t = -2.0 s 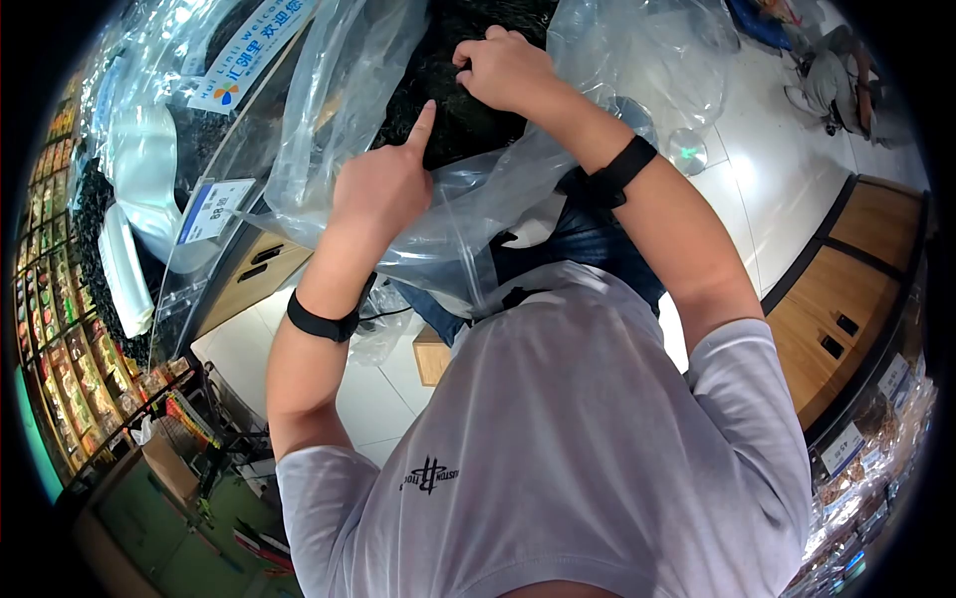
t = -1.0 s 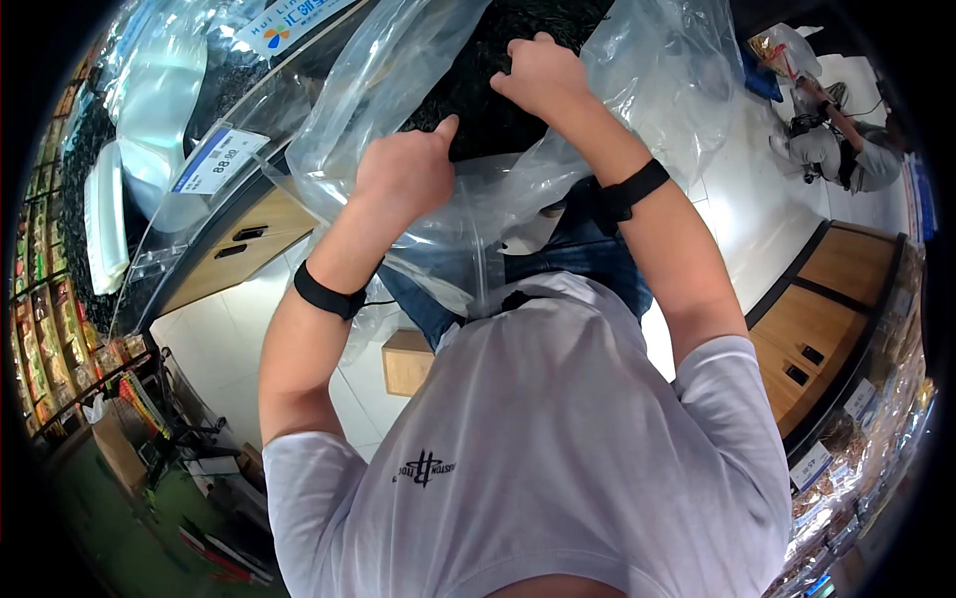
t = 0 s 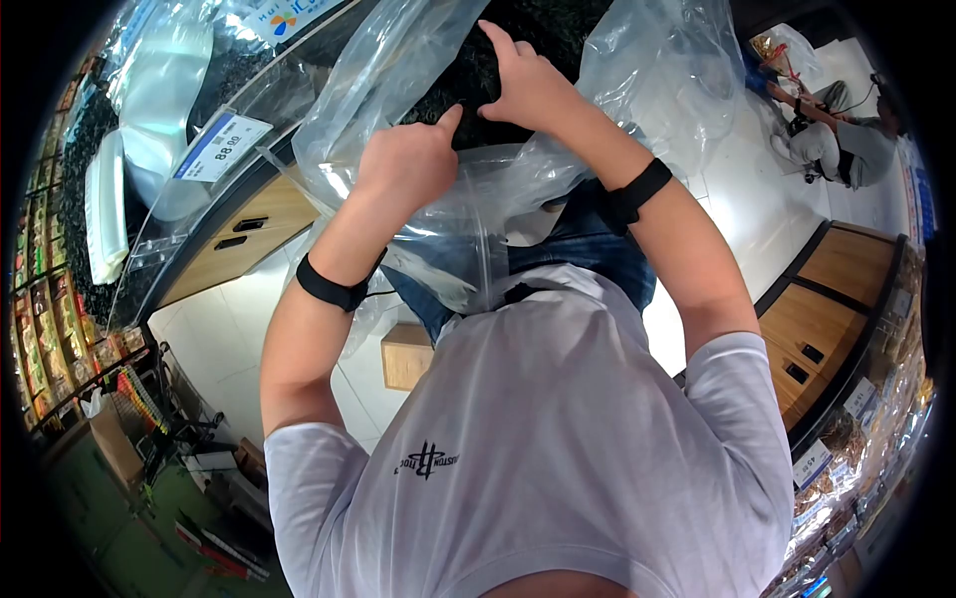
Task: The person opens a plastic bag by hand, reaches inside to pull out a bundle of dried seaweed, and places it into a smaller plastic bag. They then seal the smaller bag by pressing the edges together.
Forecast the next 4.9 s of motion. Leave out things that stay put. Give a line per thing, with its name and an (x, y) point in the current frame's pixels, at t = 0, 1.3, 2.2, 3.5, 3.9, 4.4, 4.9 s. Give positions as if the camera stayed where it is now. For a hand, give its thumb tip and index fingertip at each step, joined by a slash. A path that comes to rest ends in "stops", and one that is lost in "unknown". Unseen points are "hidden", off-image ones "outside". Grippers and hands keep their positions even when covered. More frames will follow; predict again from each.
round bundle of dried seaweed: (493, 78) (490, 91) (495, 92) (494, 68) (500, 69) (493, 55) (514, 46)
left hand: (439, 144)/(454, 107) (441, 148)/(435, 111) (445, 151)/(459, 99) (432, 143)/(437, 92) (431, 135)/(418, 71) (415, 120)/(391, 55) (421, 119)/(401, 59)
right hand: (489, 86)/(478, 30) (489, 107)/(482, 75) (481, 83)/(489, 60) (496, 81)/(510, 62) (509, 81)/(525, 60) (486, 83)/(502, 57) (562, 22)/(585, 5)

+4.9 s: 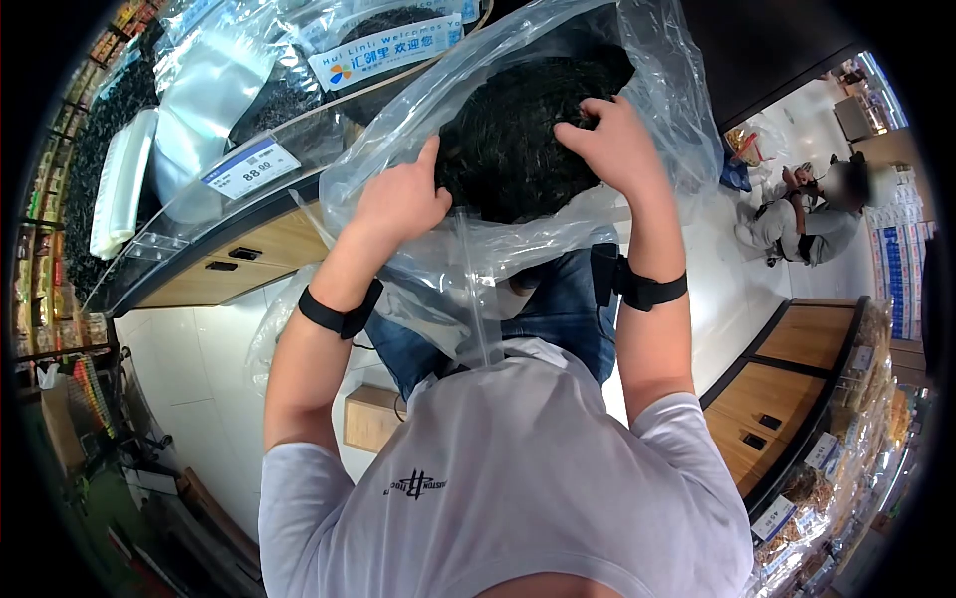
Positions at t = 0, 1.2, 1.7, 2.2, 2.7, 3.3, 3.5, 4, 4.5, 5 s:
round bundle of dried seaweed: (523, 142) (547, 124) (549, 125) (545, 121) (534, 112) (521, 71) (524, 70) (555, 130) (567, 120) (572, 112)
small clear zip bag: (445, 296) (464, 249) (469, 245) (477, 241) (474, 233) (490, 219) (490, 217) (497, 270) (495, 258) (508, 233)
left hand: (437, 191)/(429, 135) (469, 144)/(468, 139) (474, 146)/(465, 149) (484, 139)/(487, 130) (443, 107)/(449, 99) (432, 70)/(416, 65) (413, 57)/(400, 50) (536, 195)/(562, 163) (513, 162)/(496, 138) (511, 111)/(499, 124)
right hand: (564, 128)/(582, 114) (608, 141)/(602, 131) (606, 145)/(601, 135) (595, 147)/(599, 132) (620, 134)/(599, 128) (618, 126)/(592, 128) (612, 130)/(591, 130) (644, 123)/(600, 125) (632, 126)/(615, 120) (635, 134)/(623, 117)

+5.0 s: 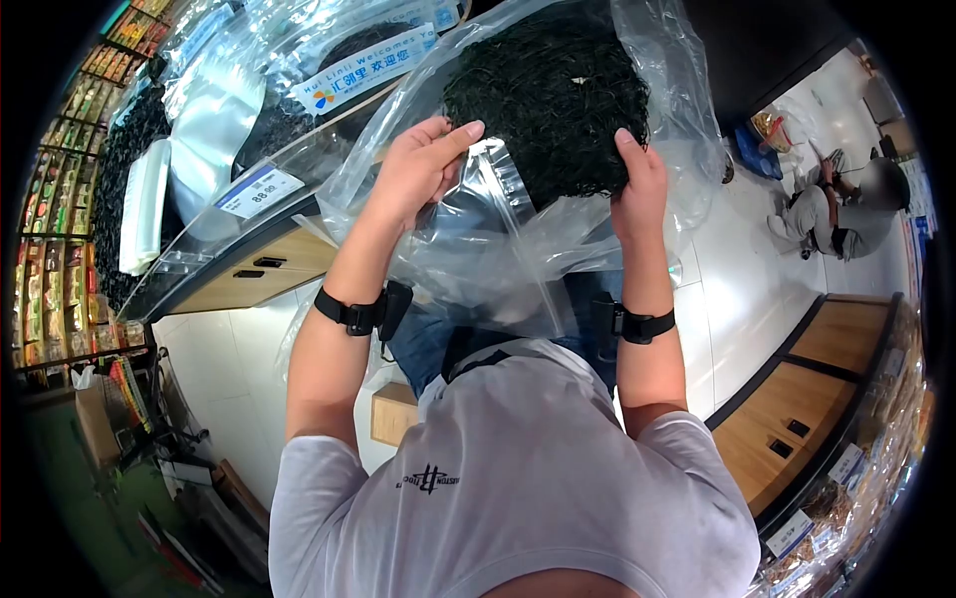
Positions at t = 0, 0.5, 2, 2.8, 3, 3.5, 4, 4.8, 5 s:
round bundle of dried seaweed: (547, 114) (543, 95) (533, 120) (581, 106) (582, 110) (575, 109) (578, 113) (579, 100) (587, 100)
small clear zip bag: (485, 247) (475, 230) (475, 257) (429, 340) (358, 350) (187, 351) (152, 140) (130, 127) (73, 133)
left hand: (477, 122)/(470, 136) (449, 107)/(427, 133) (487, 136)/(449, 164) (394, 272)/(392, 261) (285, 314)/(288, 314) (127, 401)/(133, 392) (192, 141)/(158, 149) (58, 172)/(58, 166) unknown
right hand: (622, 130)/(609, 111) (626, 137)/(610, 124) (583, 135)/(603, 105) (636, 127)/(639, 104) (633, 129)/(638, 106) (627, 133)/(637, 110) (624, 139)/(638, 117) (621, 128)/(637, 109) (627, 128)/(644, 111)

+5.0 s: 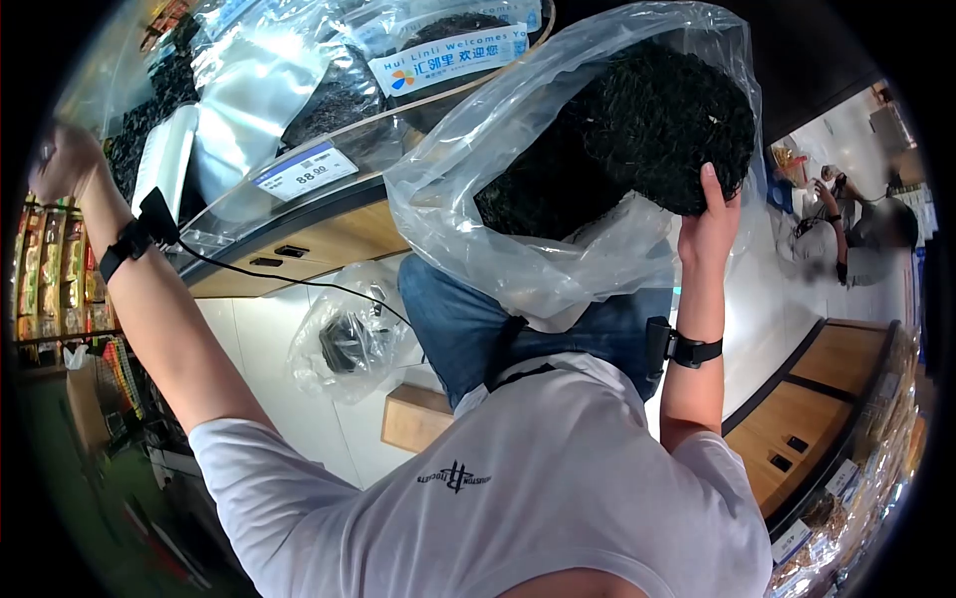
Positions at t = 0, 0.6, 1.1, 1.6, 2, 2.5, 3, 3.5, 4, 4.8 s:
round bundle of dried seaweed: (669, 129) (672, 125) (658, 128) (658, 137) (649, 153) (627, 149) (628, 142) (631, 154) (636, 159) (650, 154)
small clear zip bag: (97, 75) (267, 84) stops
right hand: (706, 162)/(716, 147) (706, 159)/(717, 148) (699, 162)/(706, 147) (707, 168)/(697, 145) (690, 179)/(684, 152) (700, 146)/(685, 128) (685, 142)/(681, 114) (685, 154)/(669, 140) (682, 149)/(676, 140) (704, 147)/(687, 135)

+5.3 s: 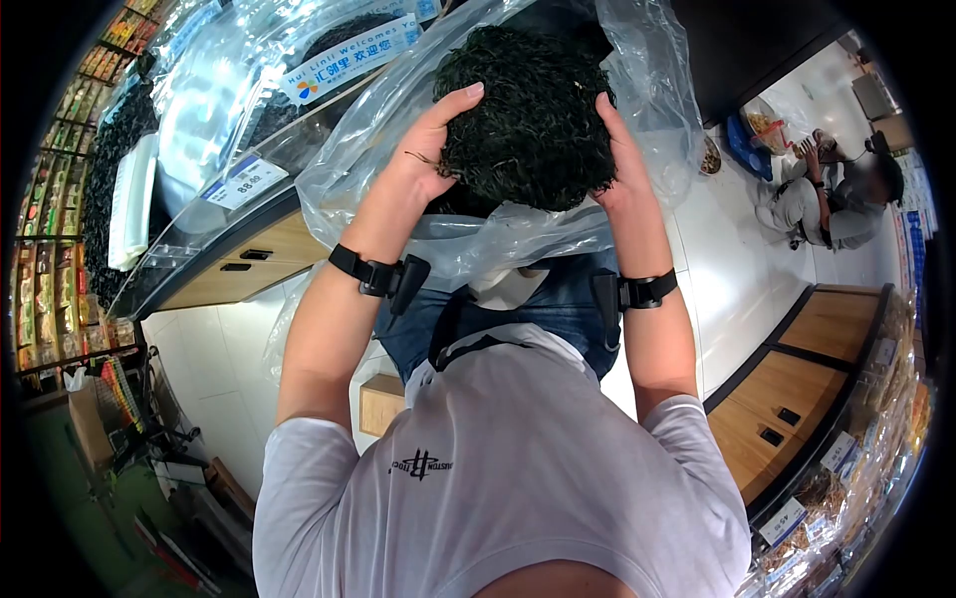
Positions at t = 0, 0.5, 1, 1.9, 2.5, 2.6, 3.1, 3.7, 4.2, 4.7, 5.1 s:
round bundle of dried seaweed: (526, 117) (526, 119) (528, 122) (530, 117) (528, 123) (524, 120) (523, 120) (527, 103) (501, 100) (491, 111) (494, 115)
left hand: (482, 84)/(504, 88) (477, 78)/(518, 83) (471, 76)/(533, 87) (477, 58)/(552, 82) (473, 62)/(555, 92) (469, 59)/(551, 88) (476, 68)/(540, 84) (482, 58)/(533, 74) (488, 52)/(506, 74) (483, 70)/(491, 88) (495, 72)/(493, 82)
right hand: (602, 90)/(565, 89) (599, 92)/(543, 88) (598, 105)/(541, 85) (588, 124)/(547, 99) (576, 137)/(542, 109) (570, 132)/(534, 104) (571, 131)/(533, 113) (609, 128)/(543, 143) (569, 85)/(563, 94) (628, 122)/(629, 109) (666, 166)/(691, 192)

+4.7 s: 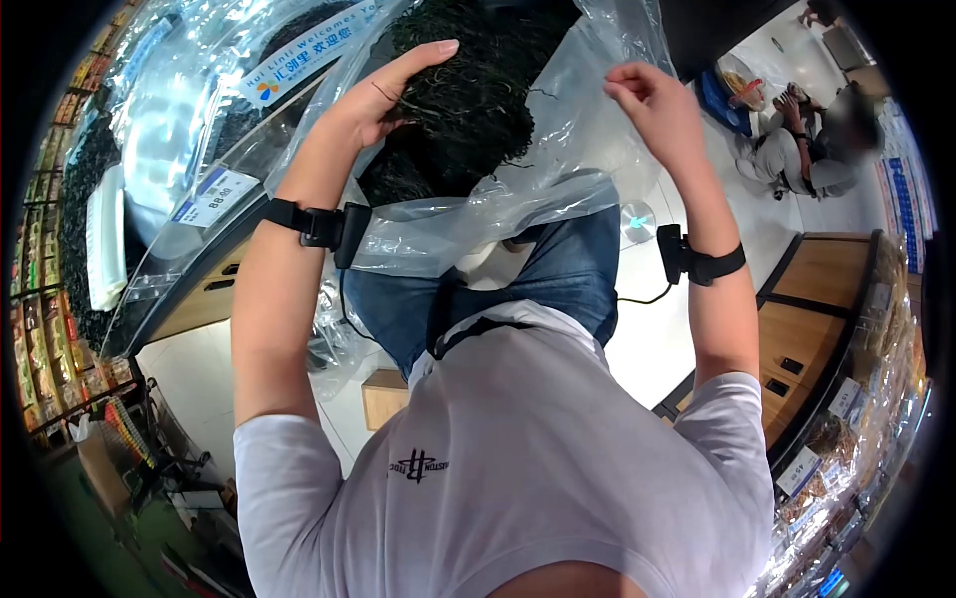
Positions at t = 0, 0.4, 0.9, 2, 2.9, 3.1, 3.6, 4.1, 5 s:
round bundle of dried seaweed: (463, 87) (467, 90) (468, 127) (457, 84) (496, 70) (491, 74) (492, 84) (494, 88) (490, 79)
large clear plastic sack of seaweed: (481, 127) (488, 129) (484, 152) (482, 113) stops
left hand: (451, 44)/(461, 63) (465, 45)/(462, 57) (468, 55)/(486, 73) (470, 55)/(465, 56) (505, 96)/(462, 21) (501, 97)/(463, 19) (495, 87)/(431, 23) (503, 96)/(446, 50) (501, 117)/(447, 55)
right hand: (607, 85)/(607, 71) (650, 126)/(676, 151) (655, 127)/(663, 149) (666, 116)/(670, 142) (508, 53)/(500, 38) (495, 61)/(501, 35) (499, 63)/(495, 42) (504, 75)/(504, 52) (489, 85)/(500, 54)

